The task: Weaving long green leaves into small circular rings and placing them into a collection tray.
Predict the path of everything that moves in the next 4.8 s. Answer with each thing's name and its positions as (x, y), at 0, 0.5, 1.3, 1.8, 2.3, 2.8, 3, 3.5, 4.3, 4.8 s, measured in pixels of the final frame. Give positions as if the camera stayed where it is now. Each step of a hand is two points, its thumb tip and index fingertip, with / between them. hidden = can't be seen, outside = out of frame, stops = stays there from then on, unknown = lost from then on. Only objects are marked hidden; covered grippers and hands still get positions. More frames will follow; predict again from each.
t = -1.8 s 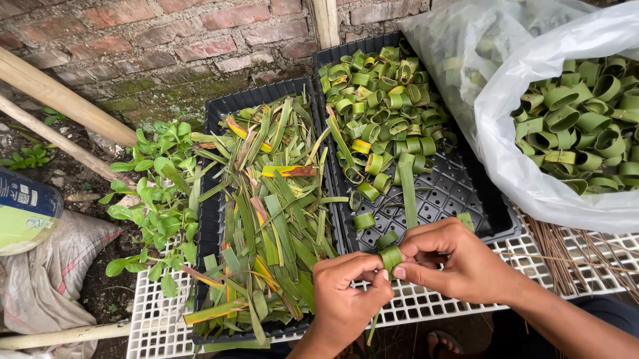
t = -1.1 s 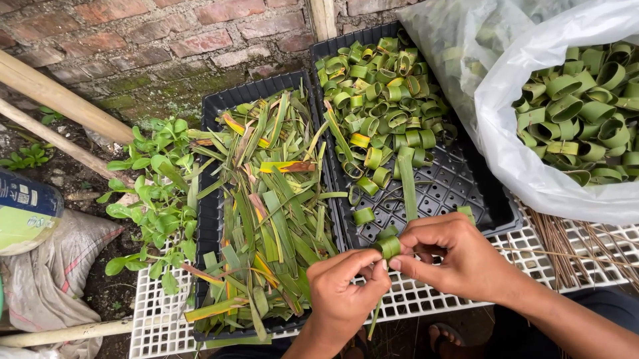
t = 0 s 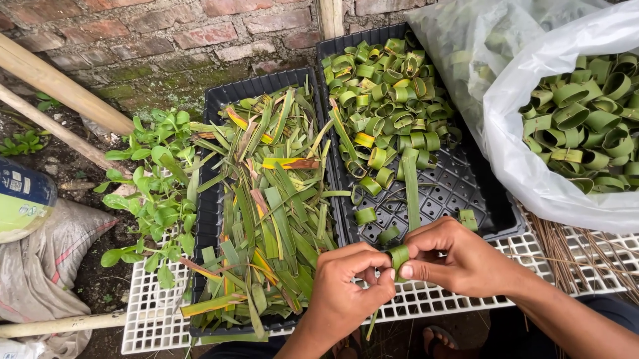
green leaf ring: (398, 257) (394, 251) (399, 258) (400, 255) (388, 244) (383, 247) (382, 249) (384, 250) (383, 249) (357, 230)
left hand: (392, 273)/(395, 268) (384, 265)/(387, 269) (392, 272)/(396, 273) (393, 269)/(394, 270) (390, 261)/(387, 252) (388, 261)/(387, 250) (378, 255)/(379, 259) (379, 262)/(387, 264) (389, 263)/(394, 260) (361, 240)/(362, 238)
right hand: (395, 276)/(390, 280) (391, 269)/(392, 278) (406, 269)/(417, 276) (402, 267)/(405, 274) (401, 263)/(394, 249) (399, 258)/(395, 254) (398, 257)/(395, 255) (397, 258)/(395, 254) (391, 268)/(390, 267) (391, 270)/(375, 243)

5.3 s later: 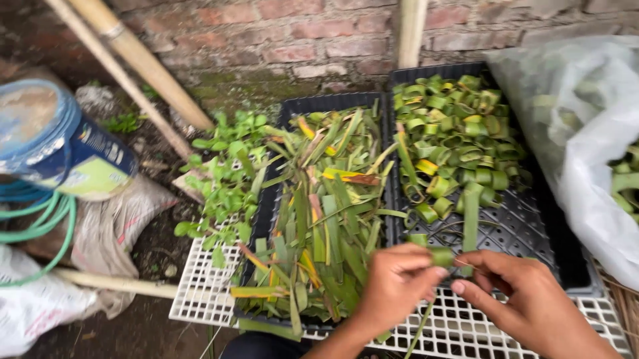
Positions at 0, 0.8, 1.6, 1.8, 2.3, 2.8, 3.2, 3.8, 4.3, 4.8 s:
green leaf strip with a yellow edge: hidden hidden (276, 186) (276, 185) (400, 245) (403, 262) (416, 281) (420, 285) (419, 269) (421, 264)
long thin brown stick: (469, 265) (448, 241) (481, 220) (490, 215) (514, 199) stops
left hand: (444, 271)/(449, 267) (284, 217)/(288, 205) (273, 190)/(270, 184) (273, 190)/(272, 182) (398, 256)/(399, 252) (399, 265)/(394, 233) (408, 269)/(415, 253) (408, 274)/(418, 269) (405, 270)/(407, 255) (416, 275)/(419, 265)
right hand: (456, 289)/(454, 267) (458, 250)/(443, 228) (471, 243)/(466, 215) (473, 250)/(465, 220) (422, 284)/(409, 282) (416, 308)/(404, 302) (421, 292)/(426, 267) (434, 294)/(432, 269) (428, 284)/(439, 267) (431, 282)/(427, 260)

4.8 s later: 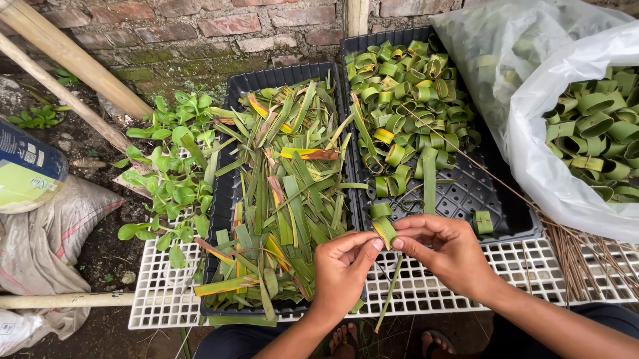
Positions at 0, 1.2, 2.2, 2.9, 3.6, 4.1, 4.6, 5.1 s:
green leaf strip with a yellow edge: (385, 232) (378, 232) (346, 224) (362, 235) (369, 240) (374, 248) (372, 243) (376, 247)
long thin brown stick: (467, 157) (467, 157) (448, 209) (463, 253) (476, 259) (478, 264) (479, 265) (481, 271)
left hand: (381, 244)/(384, 234) (386, 246)/(392, 240) (352, 236)/(357, 223) (369, 248)/(377, 243) (378, 254)/(377, 237) (373, 256)/(376, 244) (375, 253)/(382, 259) (378, 256)/(375, 243)
right hand: (396, 248)/(391, 227) (388, 249)/(388, 242) (400, 206)/(382, 194) (394, 253)/(382, 240) (394, 256)/(397, 253) (393, 259)/(394, 263) (382, 257)/(383, 263) (382, 258)/(385, 265)

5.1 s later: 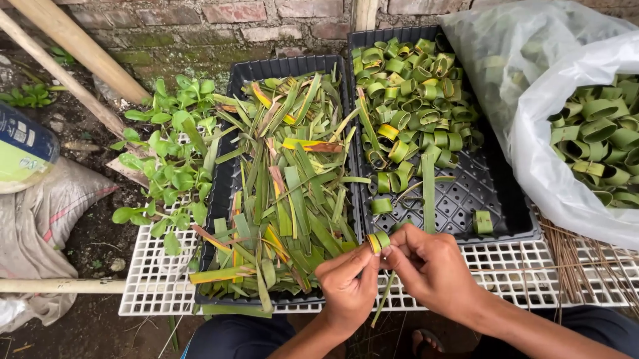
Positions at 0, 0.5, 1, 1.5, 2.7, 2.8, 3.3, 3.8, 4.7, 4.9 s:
green leaf strip with a yellow edge: (378, 242) (371, 230) (375, 229) (376, 232) (382, 232) (384, 234) (385, 250) (388, 250) (380, 243) (379, 242)
long thin brown stick: (484, 269) (484, 255) (487, 250) (486, 252) (482, 259) (482, 261) hidden hidden hidden hidden
left hand: (380, 251)/(378, 238) (378, 246)/(377, 224) (379, 246)/(375, 225) (377, 251)/(376, 223) (377, 249)/(380, 241) (380, 253)/(380, 243) (382, 263)/(387, 267) (383, 262)/(391, 261) (377, 255)/(380, 254) (387, 259)/(389, 241)
right hand: (384, 253)/(387, 261) (390, 245)/(392, 240) (390, 245)/(390, 241) (383, 249)/(380, 243) (383, 249)/(382, 244) (384, 250)/(382, 245) (387, 266)/(387, 264) (389, 267)/(387, 264) (391, 254)/(391, 247) (390, 256)/(394, 251)

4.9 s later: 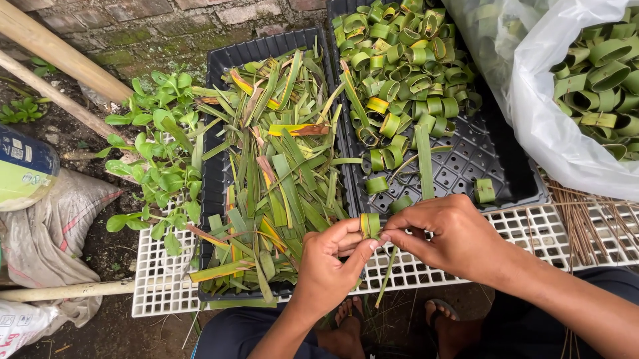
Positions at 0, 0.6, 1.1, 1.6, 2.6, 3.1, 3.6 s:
green leaf strip with a yellow edge: (370, 226) (371, 228) (371, 225) (361, 221) (383, 225) hidden hidden
long thin brown stick: hidden hidden hidden (393, 232) (403, 218) hidden hidden
left hand: (379, 243)/(381, 225) (378, 244)/(383, 229) (377, 239)/(374, 247) (371, 235)/(373, 228) (382, 239)/(388, 230) (222, 196)/(224, 178) (206, 214)/(210, 210)
right hand: (382, 240)/(387, 234) (384, 239)/(383, 233) (383, 238)/(382, 232) (385, 235)/(382, 228) (393, 244)/(390, 218) (412, 160)/(411, 110) (415, 191)/(406, 158)

